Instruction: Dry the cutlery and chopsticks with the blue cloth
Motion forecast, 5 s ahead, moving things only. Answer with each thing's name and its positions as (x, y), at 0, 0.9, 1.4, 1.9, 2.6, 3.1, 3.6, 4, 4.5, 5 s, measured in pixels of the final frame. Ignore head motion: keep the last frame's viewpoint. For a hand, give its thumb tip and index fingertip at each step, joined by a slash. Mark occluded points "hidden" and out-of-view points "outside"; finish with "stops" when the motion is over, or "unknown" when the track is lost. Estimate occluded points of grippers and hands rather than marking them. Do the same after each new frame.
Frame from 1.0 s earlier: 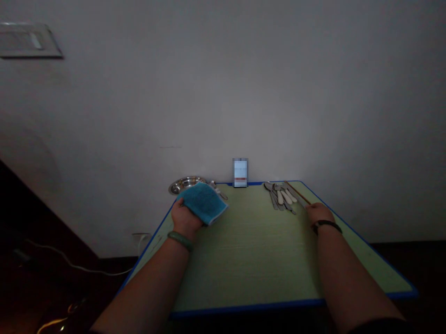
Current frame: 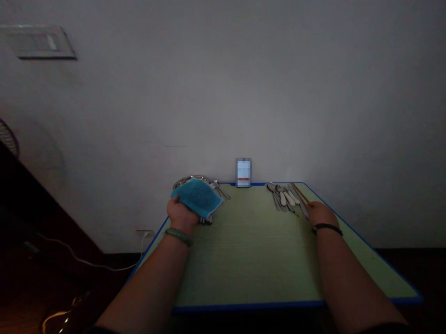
blue cloth: (199, 198) (201, 202) (203, 204) (204, 203) (206, 204) (207, 206) (209, 206) (207, 203) (205, 202) (215, 207)
steel spoon: (222, 190) (219, 191) (218, 192) (221, 193) (232, 199) (236, 197) (215, 204) (214, 206) (214, 206) (217, 201)
left hand: (181, 192)/(193, 183) (184, 195)/(195, 188) (186, 195)/(199, 189) (186, 196)/(199, 190) (190, 195)/(203, 190) (192, 196)/(205, 190) (196, 194)/(209, 188) (193, 194)/(208, 187) (192, 194)/(204, 187) (202, 194)/(214, 188)
right hand: (308, 205)/(305, 205) (229, 199)/(231, 200) (224, 199)/(228, 200) (226, 201)/(229, 202) (239, 202)/(239, 208) (246, 200)/(245, 205) (232, 209)/(232, 214) (230, 215)/(232, 221) (230, 214)/(228, 217) (230, 211)/(230, 217)

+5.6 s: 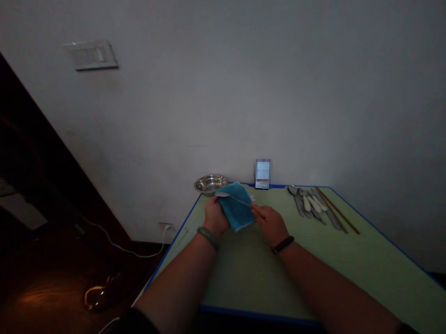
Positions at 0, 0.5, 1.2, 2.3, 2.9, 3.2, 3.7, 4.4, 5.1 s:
blue cloth: (236, 206) (236, 205) (235, 204) (231, 201) (235, 205) (234, 205) (229, 201) stops
left hand: (225, 193)/(236, 186) (224, 193)/(236, 186) (225, 193)/(236, 187) (216, 192)/(226, 186) (225, 193)/(237, 187) (223, 193)/(234, 186) (215, 192)/(225, 185) (211, 192)/(220, 185) (215, 192)/(225, 184)
right hand: (252, 211)/(247, 206) (253, 210)/(248, 205) (249, 215)/(243, 208) (246, 219)/(241, 211) (248, 218)/(242, 208) (247, 220)/(240, 209) (247, 220)/(239, 210) (253, 213)/(244, 209) (250, 217)/(249, 227)

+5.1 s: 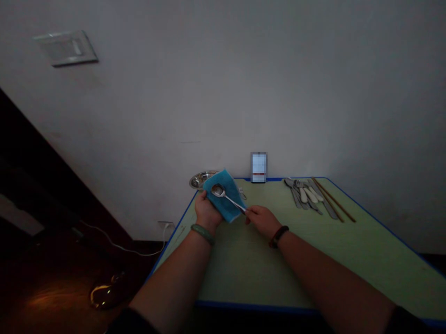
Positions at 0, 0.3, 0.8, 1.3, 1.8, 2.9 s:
steel spoon: (232, 200) (232, 199) (233, 198) (233, 199) (236, 200) (251, 201)
left hand: (209, 188)/(219, 180) (214, 188)/(225, 180) (216, 190)/(229, 183) (212, 188)/(223, 179) (211, 188)/(222, 179) (212, 190)/(221, 183)
right hand: (246, 212)/(245, 221) (245, 210)/(244, 219) (245, 208)/(248, 219) (248, 207)/(250, 216) (252, 205)/(254, 212) (267, 205)/(272, 212)

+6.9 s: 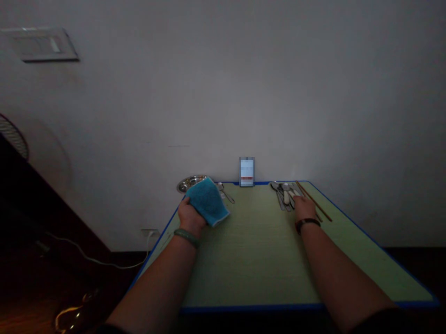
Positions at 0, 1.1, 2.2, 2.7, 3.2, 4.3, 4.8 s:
steel spoon: (226, 194) (226, 196) (239, 202) (246, 198) (236, 199) (222, 208) (222, 211)
right hand: (293, 196)/(288, 198) (231, 200)/(233, 202) (245, 204)/(245, 210) (257, 198)/(260, 207) (249, 199)/(254, 207) (239, 218)/(239, 223) (236, 225)/(242, 233)

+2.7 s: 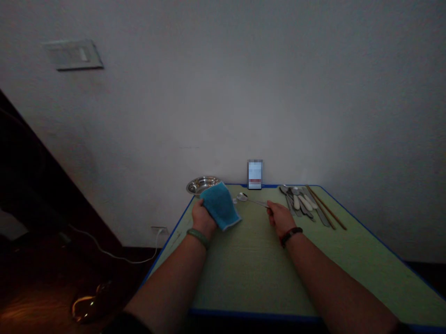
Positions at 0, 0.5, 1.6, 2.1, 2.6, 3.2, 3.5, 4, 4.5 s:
steel spoon: (256, 201) (246, 201) (232, 210) (232, 213) (232, 212) (232, 210) (231, 209) (232, 204) (233, 204)
left hand: (206, 197)/(214, 191) (208, 197)/(217, 191) (207, 196)/(217, 191) (207, 197)/(217, 192) (209, 197)/(220, 190) (214, 194)/(225, 189) (212, 193)/(226, 188) (212, 197)/(222, 189) (213, 197)/(222, 190)
right hand: (267, 201)/(269, 210) (259, 202)/(263, 210) (248, 220)/(247, 226) (244, 227)/(251, 236) (244, 226)/(251, 234) (243, 225)/(250, 233) (244, 222)/(250, 230) (245, 217)/(250, 226) (245, 217)/(250, 227)

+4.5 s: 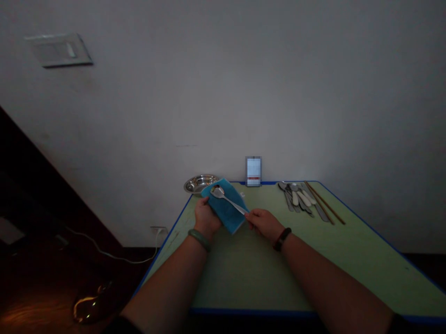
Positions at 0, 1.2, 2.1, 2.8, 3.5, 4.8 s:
left hand: (212, 195)/(221, 188) (213, 195)/(223, 188) (213, 196)/(222, 187) (217, 197)/(228, 189) stops
right hand: (244, 214)/(250, 225) (245, 214)/(250, 224) (247, 212)/(251, 224) (249, 207)/(244, 206) (250, 207)/(243, 201) (244, 217)/(244, 223)

